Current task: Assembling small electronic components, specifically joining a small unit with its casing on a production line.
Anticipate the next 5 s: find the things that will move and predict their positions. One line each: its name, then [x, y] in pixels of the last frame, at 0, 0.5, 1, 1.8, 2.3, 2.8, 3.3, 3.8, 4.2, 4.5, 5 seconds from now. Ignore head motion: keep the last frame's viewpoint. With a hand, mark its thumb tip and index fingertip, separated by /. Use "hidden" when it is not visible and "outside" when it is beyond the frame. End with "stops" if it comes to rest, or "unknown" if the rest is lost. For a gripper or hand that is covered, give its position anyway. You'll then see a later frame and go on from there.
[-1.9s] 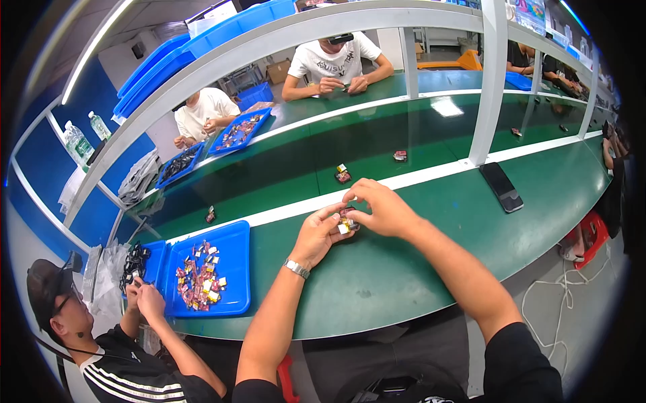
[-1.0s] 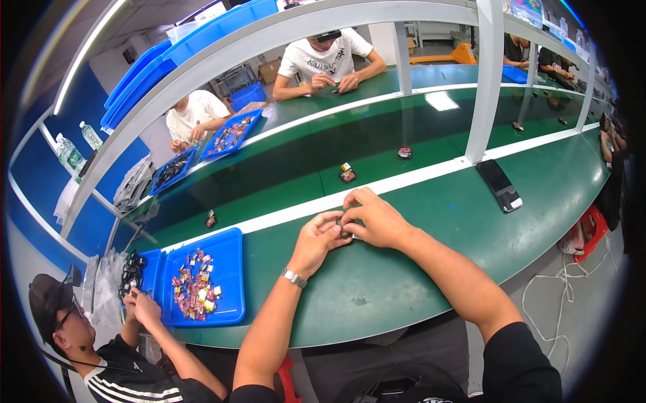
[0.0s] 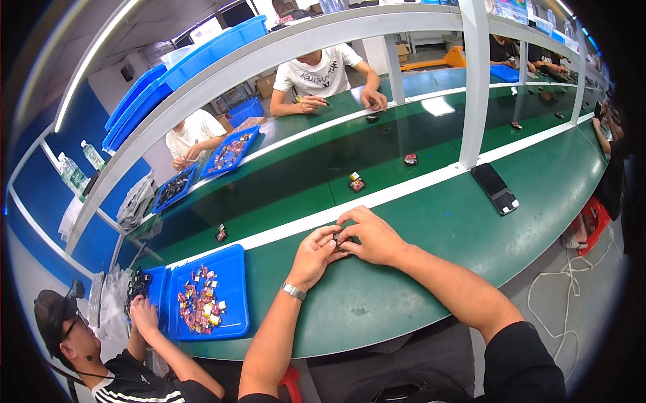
small electronic unit with black casing: [339, 243] [340, 242] [327, 244] [336, 239] [333, 238] [332, 242] [333, 240] [330, 242] [332, 243] [338, 246] [344, 223]
left hand: [336, 240]/[340, 229] [335, 240]/[338, 228] [335, 237]/[338, 227] [331, 236]/[336, 226] [332, 236]/[335, 226] [332, 237]/[335, 227] [331, 236]/[335, 226] [332, 237]/[336, 226] [331, 235]/[333, 228] [333, 238]/[333, 230] [327, 237]/[325, 224]
right hand: [346, 245]/[344, 242] [344, 246]/[339, 241] [345, 244]/[339, 239] [344, 240]/[340, 235] [343, 240]/[340, 236] [344, 241]/[342, 236] [343, 241]/[342, 236] [342, 240]/[342, 235] [341, 240]/[338, 233] [341, 235]/[339, 227] [344, 214]/[346, 207]

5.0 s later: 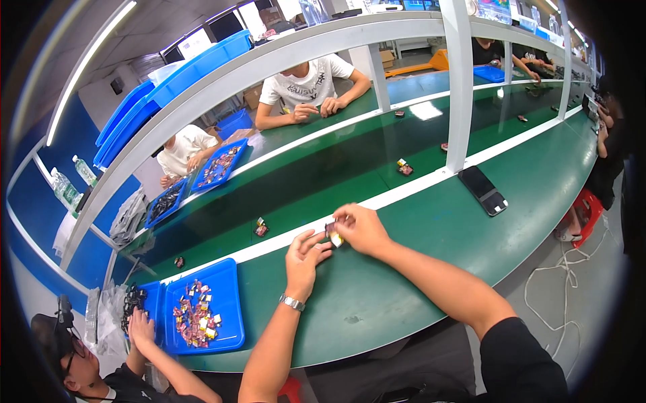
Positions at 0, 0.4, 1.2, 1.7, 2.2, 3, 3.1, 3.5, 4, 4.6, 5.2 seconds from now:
small electronic unit with black casing: [334, 233] [348, 196] stops
small electronic unit with black casing: [405, 168] [405, 168] [338, 255] [330, 256] [330, 254] [332, 252] stops
left hand: [320, 247]/[317, 234] [322, 249]/[324, 241] [319, 240]/[333, 242] [325, 246]/[331, 236] [330, 253]/[333, 236] [331, 253]/[333, 238] [328, 252]/[332, 238] stops
right hand: [335, 223]/[338, 216] [362, 183]/[364, 175] [358, 253]/[342, 225] [348, 254]/[339, 245] [342, 253]/[339, 251] [340, 254]/[341, 251] [339, 255]/[339, 251] [337, 257]/[335, 251] stops

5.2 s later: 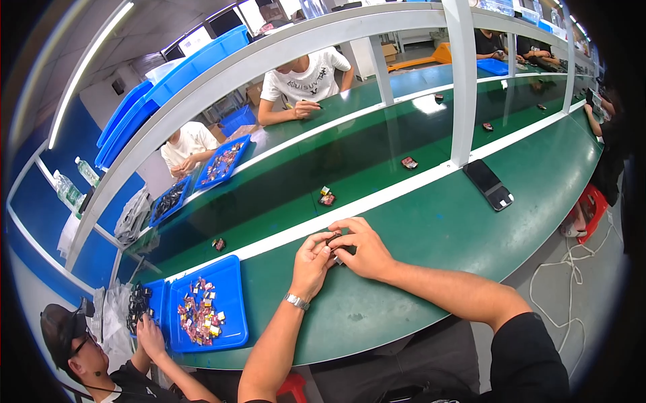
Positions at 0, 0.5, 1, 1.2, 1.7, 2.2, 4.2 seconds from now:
small electronic unit with black casing: [334, 247] [331, 248] [328, 246] [329, 246] [332, 251] [332, 250] [373, 177]
small electronic unit with black casing: [327, 197] [327, 197] [327, 197] [327, 197] [327, 197] [327, 197] [325, 288]
left hand: [329, 246]/[329, 235] [326, 245]/[329, 232] [328, 244]/[332, 233] [328, 243]/[332, 233] [328, 242]/[329, 236] [330, 244]/[331, 234] [328, 245]/[342, 243]
right hand: [337, 250]/[332, 245] [340, 248]/[334, 240] [338, 248]/[336, 242] [338, 247]/[338, 241] [338, 244]/[336, 240] [338, 247]/[340, 243] [354, 269]/[328, 241]

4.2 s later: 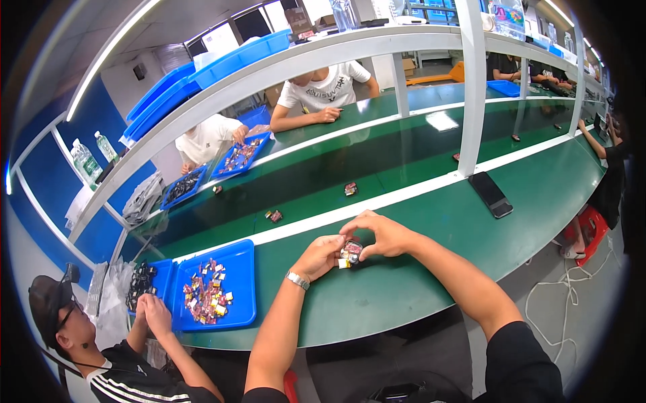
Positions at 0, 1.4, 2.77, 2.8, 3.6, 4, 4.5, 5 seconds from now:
small electronic unit with black casing: [350, 252] [347, 237] [347, 234] stops
left hand: [341, 237]/[354, 238] [346, 243]/[347, 226] stops
right hand: [364, 261]/[343, 232] [352, 242]/[353, 239] [347, 244]/[343, 237] [347, 244]/[343, 237] [348, 242]/[342, 236] stops

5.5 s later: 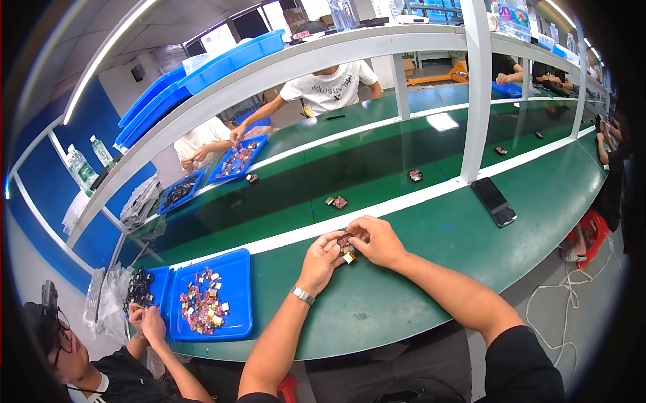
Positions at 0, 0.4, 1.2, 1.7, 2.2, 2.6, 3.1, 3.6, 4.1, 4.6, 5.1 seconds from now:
small electronic unit with black casing: [345, 247] [344, 249] [343, 247] [343, 249] [344, 249] [344, 248] [345, 247] [344, 248] [341, 223] [340, 205] [340, 205]
small electronic unit with black casing: [338, 203] [338, 203] [338, 203] [338, 203] [338, 203] [338, 203] [338, 203] [338, 203] [338, 203] [377, 192] [368, 202]
left hand: [340, 244]/[343, 233] [338, 244]/[340, 235] [342, 246]/[340, 235] [343, 248]/[342, 238] [344, 249]/[342, 239] [343, 248]/[342, 239] [344, 249]/[344, 239] [342, 247]/[341, 241] [331, 237]/[326, 226] [335, 239]/[337, 236] [330, 241]/[333, 239]
right hand: [355, 239]/[351, 232] [351, 243]/[352, 235] [348, 249]/[351, 236] [348, 249]/[349, 238] [349, 250]/[350, 236] [348, 250]/[351, 235] [349, 250]/[352, 236] [345, 252]/[347, 241] [348, 225]/[354, 213] [391, 183]/[401, 164] [384, 201]/[387, 178]

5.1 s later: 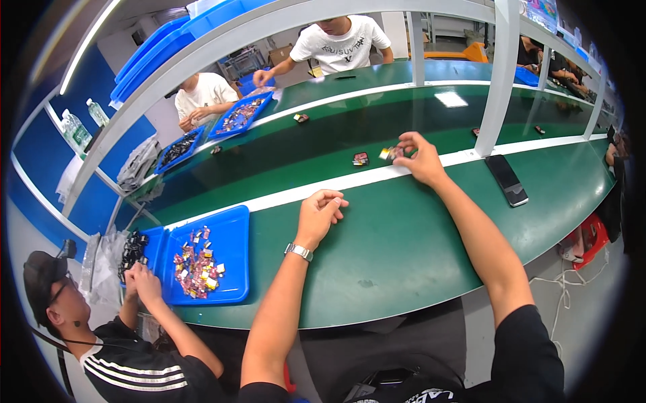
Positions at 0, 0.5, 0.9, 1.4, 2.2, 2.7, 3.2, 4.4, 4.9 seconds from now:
small electronic unit with black casing: [395, 153] [344, 187] [329, 186] [348, 181] [357, 185] [354, 186] [358, 188] [384, 164] [370, 171]
left hand: [338, 200]/[341, 197] [337, 196]/[348, 192] [344, 205]/[350, 195] [348, 216]/[352, 195] [347, 212]/[351, 197] [339, 205]/[347, 196] [341, 206]/[347, 196] unknown
right hand: [397, 162]/[401, 139] [365, 209]/[345, 191] [359, 215]/[352, 206] [357, 214]/[358, 210] [355, 216]/[353, 213] [351, 213]/[349, 207] [351, 213]/[347, 207] [347, 211]/[343, 205] [350, 210]/[342, 203]

